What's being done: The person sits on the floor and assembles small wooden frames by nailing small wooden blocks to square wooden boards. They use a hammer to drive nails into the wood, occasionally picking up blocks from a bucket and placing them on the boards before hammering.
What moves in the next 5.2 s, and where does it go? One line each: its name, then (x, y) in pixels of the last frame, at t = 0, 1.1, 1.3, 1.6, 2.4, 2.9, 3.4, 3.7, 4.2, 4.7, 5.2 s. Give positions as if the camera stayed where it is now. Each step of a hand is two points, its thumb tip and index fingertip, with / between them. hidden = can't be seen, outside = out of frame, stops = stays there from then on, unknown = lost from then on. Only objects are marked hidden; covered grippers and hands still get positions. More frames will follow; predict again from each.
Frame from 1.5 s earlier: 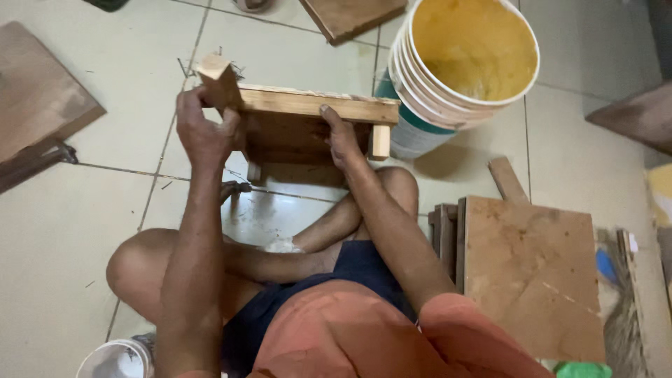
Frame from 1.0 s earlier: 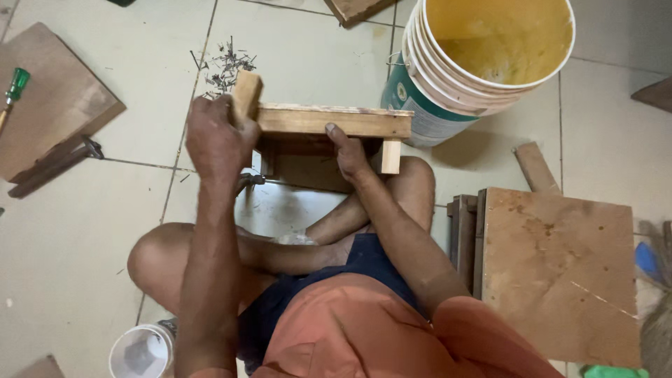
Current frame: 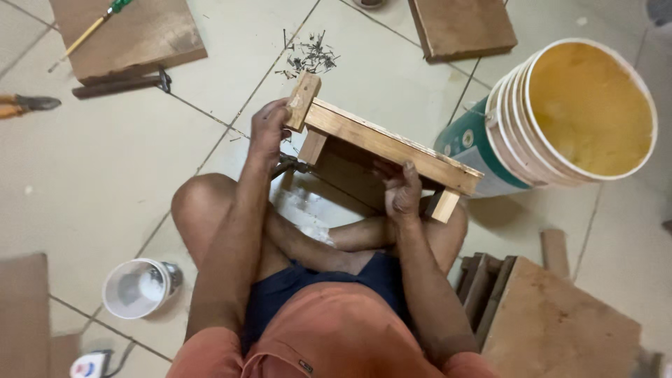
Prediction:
wooden stool with plywood top and pale frame: (383, 160) (325, 185) (327, 185) (341, 182) (442, 190) (427, 195) (418, 188) (422, 187) (429, 188) (361, 191) (400, 187)
pale wooden block: (302, 101) (377, 143) (359, 153) (360, 151) (392, 170) (461, 195) (294, 135) (300, 149) (297, 140) stops
left hand: (285, 110)/(290, 100) (354, 165)/(350, 137) (349, 166)/(342, 156) (346, 167)/(341, 156) (373, 181)/(389, 156) (448, 200)/(468, 181) (299, 141)/(291, 133) (299, 147)/(290, 139) (316, 164)/(332, 176) (283, 181)/(307, 179) (326, 212)/(337, 194)
right hand: (408, 161)/(397, 149) (469, 167)/(447, 147) (470, 167)/(448, 147) (464, 169)/(443, 149) (425, 188)/(423, 174) (413, 200)/(421, 177) (410, 195)/(411, 181) (424, 182)/(420, 173) (458, 188)/(457, 177) (397, 209)/(398, 194) (429, 304)/(441, 269)

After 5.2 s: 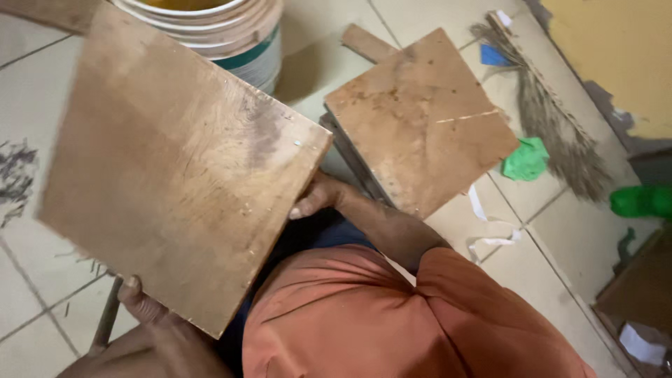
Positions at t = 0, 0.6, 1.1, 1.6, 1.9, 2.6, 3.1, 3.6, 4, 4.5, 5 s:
wooden stool with plywood top and pale frame: (178, 168) (418, 109) (428, 116) (432, 114) (379, 97) stops
ball-peen hammer with wooden handle: (108, 313) (108, 313) (108, 313) (108, 313) (108, 313) (108, 313) (115, 257) (114, 259) (113, 259) (114, 262) (117, 257)
left hand: (136, 277)/(146, 241) (363, 166)/(346, 136) (395, 155)/(375, 137) (232, 212)/(224, 200) (241, 209)/(240, 199) (153, 174)/(132, 153) (134, 245)/(139, 253) (140, 274)/(139, 258) (136, 275)/(136, 251) (142, 282)/(142, 274) (127, 279)/(125, 262)
right hand: (296, 211)/(272, 182) (528, 148)/(507, 116) (549, 138)/(523, 116) (528, 104)/(574, 77) (430, 48)/(454, 15) (402, 39)/(420, 19) (334, 54)/(331, 17) (265, 148)/(243, 127) (250, 164)/(234, 145) (240, 161)/(230, 147) (237, 158)/(229, 146)

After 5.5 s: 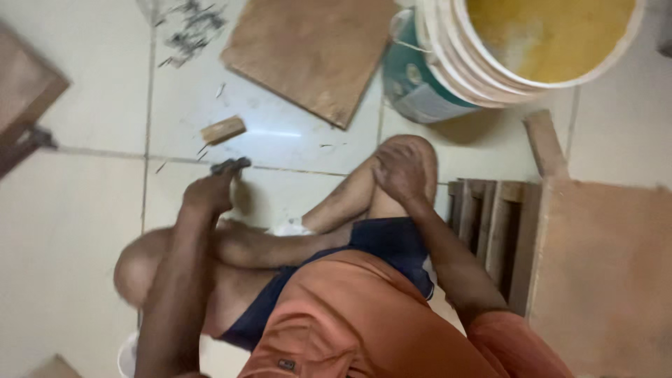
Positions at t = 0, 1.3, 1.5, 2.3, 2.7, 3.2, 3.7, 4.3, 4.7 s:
ball-peen hammer with wooden handle: (230, 171) (262, 192) stops
stack of buckets with yellow interior: (509, 55) (484, 85) (485, 89) (498, 83) (493, 94) (494, 86) (513, 51) (533, 26) (540, 33)
left hand: (223, 200)/(234, 170) (417, 155)/(419, 115) (414, 173)/(413, 143) (431, 186)/(427, 170) (428, 194)/(425, 175) (425, 188)/(421, 175) (454, 152)/(453, 129) (462, 153)/(460, 129) (478, 136)/(465, 106)
right hand: (373, 163)/(375, 151) (424, 176)/(424, 161) (408, 193)/(423, 156) (474, 48)/(477, 32) (465, 48)/(469, 36) (462, 45)/(461, 18) (457, 63)/(456, 37) (551, 80)/(548, 52) (536, 104)/(538, 81)

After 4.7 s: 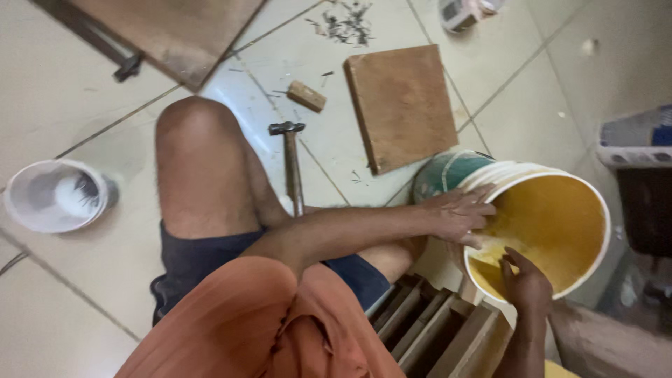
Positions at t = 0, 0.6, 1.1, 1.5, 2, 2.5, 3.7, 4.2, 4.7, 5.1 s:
wooden stool with plywood top and pale frame: (488, 352) (488, 352) (488, 352) (488, 352) (488, 352) (488, 352) (488, 352) (488, 352) (488, 352) outside
stack of buckets with yellow interior: (520, 226) (536, 231) (541, 238) (541, 236) (542, 234) (534, 236) (509, 273) (501, 259) (503, 264) (513, 252)
wooden stool with stained top: (441, 336) (441, 336) (441, 336) (441, 336) (441, 336) (441, 336) (441, 336) (441, 336) (441, 336) (446, 375)
dark wooden stool: (402, 312) (402, 312) (402, 312) (402, 312) (402, 312) (402, 312) (402, 312) (402, 312) (408, 302) (427, 325)
left hand: (475, 246)/(475, 226) (472, 217)/(469, 213) (473, 220)/(472, 217) (469, 217)/(468, 214) (474, 217)/(471, 217) (470, 220)/(471, 220) (454, 251)/(452, 232) (471, 225)/(472, 209) (478, 228)/(474, 213) (459, 230)/(456, 212)

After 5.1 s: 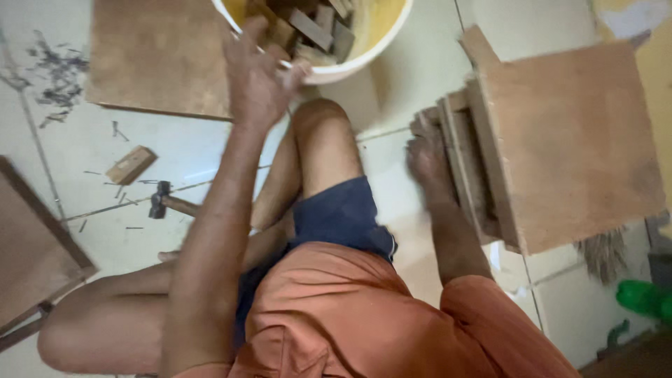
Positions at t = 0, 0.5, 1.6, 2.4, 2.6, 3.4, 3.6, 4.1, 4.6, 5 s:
wooden stool with plywood top and pale frame: (572, 142) (562, 128) stops
stack of buckets with yellow interior: (320, 37) (356, 23) (381, 49) (377, 36) (378, 32) outside stops
gray-brown wooden block: hidden hidden hidden hidden hidden (294, 109) (265, 147) (180, 176) (159, 177) (131, 194)
tan wooden block: hidden hidden hidden hidden hidden (319, 153) (294, 180) (272, 172) (270, 165) (256, 174)
wooden stool with stained top: (467, 163) hidden (473, 139) stops
dark wooden stool: (433, 131) (440, 142) stops
left hand: (305, 69)/(282, 60) (335, 115)/(313, 104) (354, 142)/(337, 129) (348, 136)/(331, 124) (348, 129)/(332, 115) (257, 103)/(260, 88) (249, 166)/(244, 147) (188, 182)/(168, 184) (164, 187)/(143, 189) (241, 193)/(226, 175)
right hand: (409, 147)/(407, 143) (425, 24)/(430, 10) (306, 15)/(301, 1) (305, 9)/outside (335, 3)/outside (305, 122)/(292, 87) (274, 155)/(266, 136) (266, 142)/(260, 151) (270, 144)/(267, 138) (260, 159)/(255, 141)

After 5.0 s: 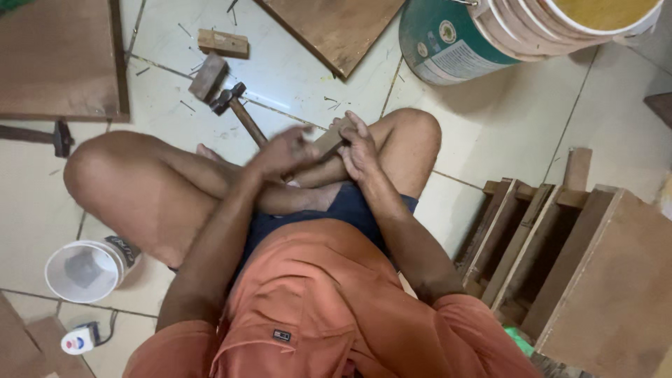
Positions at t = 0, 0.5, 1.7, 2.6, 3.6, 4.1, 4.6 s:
small square wooden board: (331, 26) (331, 26) (290, 13) (299, 18) outside outside outside
tan wooden block: (330, 141) (304, 116) hidden hidden (294, 97) (142, 61) (160, 118)
left hand: (311, 149)/(305, 124) (302, 131)/(292, 129) (298, 100)/(285, 85) (294, 106)/(289, 86) (302, 112)/(293, 105) (146, 99)/(131, 76) (166, 146)/(167, 131)
right hand: (342, 130)/(345, 111) (348, 67)/(360, 62) (318, 80)/(316, 83) (317, 88)/(316, 90) (341, 42)/(330, 47) (287, 74)/(293, 53) (200, 55)/(198, 45)

